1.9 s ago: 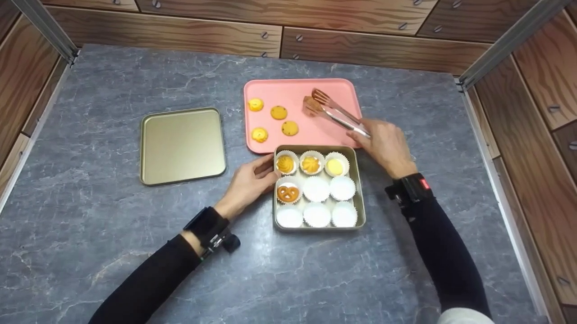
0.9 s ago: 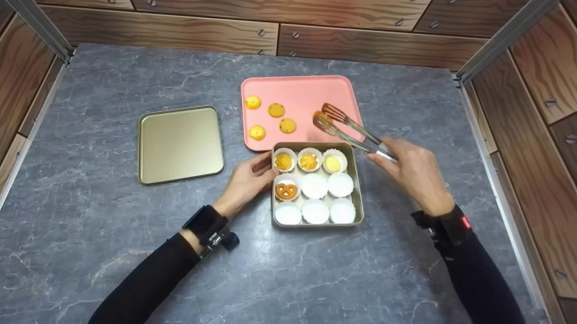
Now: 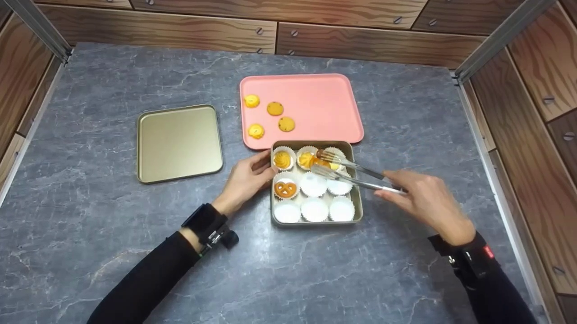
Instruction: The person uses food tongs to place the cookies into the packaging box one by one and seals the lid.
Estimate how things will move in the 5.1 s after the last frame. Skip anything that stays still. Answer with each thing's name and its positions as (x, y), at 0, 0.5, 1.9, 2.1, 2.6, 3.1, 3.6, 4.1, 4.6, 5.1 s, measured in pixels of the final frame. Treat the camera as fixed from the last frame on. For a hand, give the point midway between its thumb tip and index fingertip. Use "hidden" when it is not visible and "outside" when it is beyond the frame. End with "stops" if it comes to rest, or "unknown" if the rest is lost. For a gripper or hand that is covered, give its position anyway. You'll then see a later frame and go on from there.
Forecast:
metal food tongs: (371, 179) (368, 190) (365, 171) (360, 152) (339, 130) (333, 125) (331, 126) (335, 125) (346, 127) (357, 133)
pretzel-shaped cookie: (321, 162) (317, 179) (311, 187) stops
round chocolate chip cookie: (287, 124) (287, 124) (287, 124) (287, 124) (287, 124) (287, 124) (288, 121) (292, 119) (302, 116) (310, 118)
right hand: (385, 188) (383, 200) (379, 183) (374, 166) (351, 146) (347, 142) (345, 145) (349, 143) (360, 146) (368, 149)

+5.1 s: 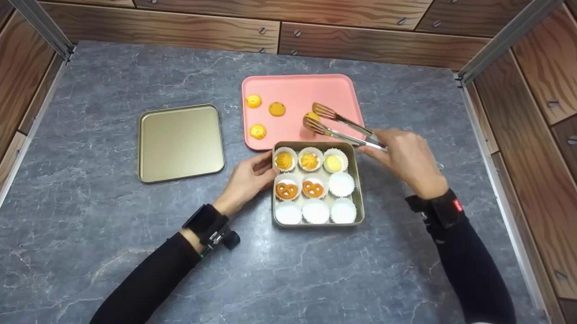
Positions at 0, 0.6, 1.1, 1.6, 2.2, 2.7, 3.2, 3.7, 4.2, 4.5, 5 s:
metal food tongs: (359, 135) (373, 150) (384, 163) (392, 178) (397, 188) (398, 189) (396, 190) (392, 189) (366, 155) (345, 136) (326, 123)
round chocolate chip cookie: (312, 119) (323, 131) (333, 147) (342, 165) (346, 181) (349, 184) (348, 185) (339, 185) stops
right hand: (370, 151) (386, 163) (399, 178) (410, 192) (412, 198) (412, 200) (408, 200) (405, 197) (380, 165) (359, 149) (341, 139)

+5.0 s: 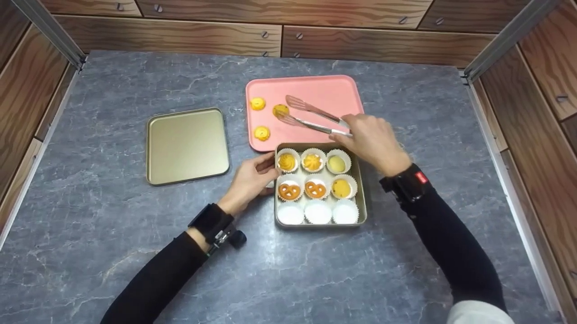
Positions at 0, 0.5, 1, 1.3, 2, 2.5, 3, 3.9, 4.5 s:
metal food tongs: (329, 123) (324, 116) (320, 115) (320, 115) (330, 117) (343, 133) (348, 156) (349, 189) (345, 201)
round chocolate chip cookie: (281, 112) (281, 112) (282, 106) (283, 106) (289, 104) (296, 116) (297, 140) (293, 186) (289, 206)
right hand: (345, 139) (338, 132) (333, 131) (335, 133) (350, 139) (359, 148) (365, 166) (367, 197) (363, 207)

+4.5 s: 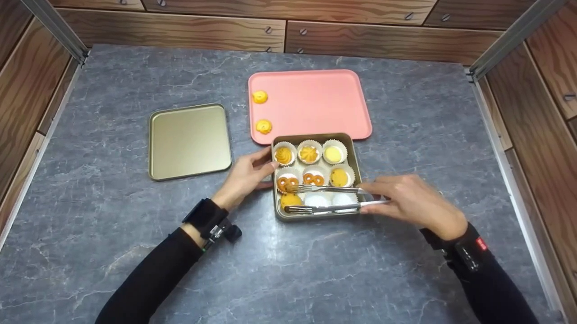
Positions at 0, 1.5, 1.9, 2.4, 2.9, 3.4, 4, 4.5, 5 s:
metal food tongs: (348, 199) (335, 143) (319, 133) (314, 129) (306, 126) (311, 123) stops
right hand: (366, 205) (353, 156) (335, 147) (329, 143) (323, 142) (326, 139) (325, 139) (326, 139) (330, 138)

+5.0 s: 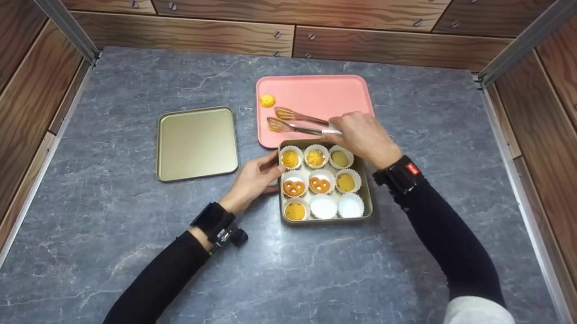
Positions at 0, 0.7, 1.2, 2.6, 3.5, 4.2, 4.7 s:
metal food tongs: (321, 126) (327, 124) (343, 126) (358, 126) (378, 165) (388, 194) (384, 202)
yellow swirl cookie: (276, 125) (286, 119) (301, 119) (315, 114) (324, 151) (327, 187) (323, 203)
right hand: (337, 143) (340, 141) (359, 144) (370, 143) (396, 177) (410, 202) (402, 210)

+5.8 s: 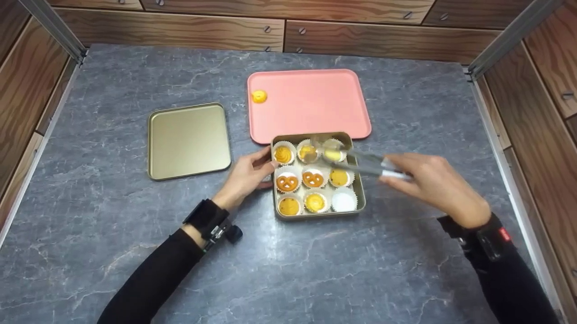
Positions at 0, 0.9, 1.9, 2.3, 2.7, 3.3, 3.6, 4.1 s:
metal food tongs: (371, 166) (316, 108) (293, 104) (297, 105) (297, 104) (314, 109) (327, 116) (351, 135)
yellow swirl cookie: (259, 96) (259, 96) (259, 94) (264, 93) (265, 92) (278, 96) (287, 99) (308, 115)
right hand: (387, 177) (332, 122) (307, 118) (312, 118) (312, 119) (330, 126) (344, 134) (368, 148)

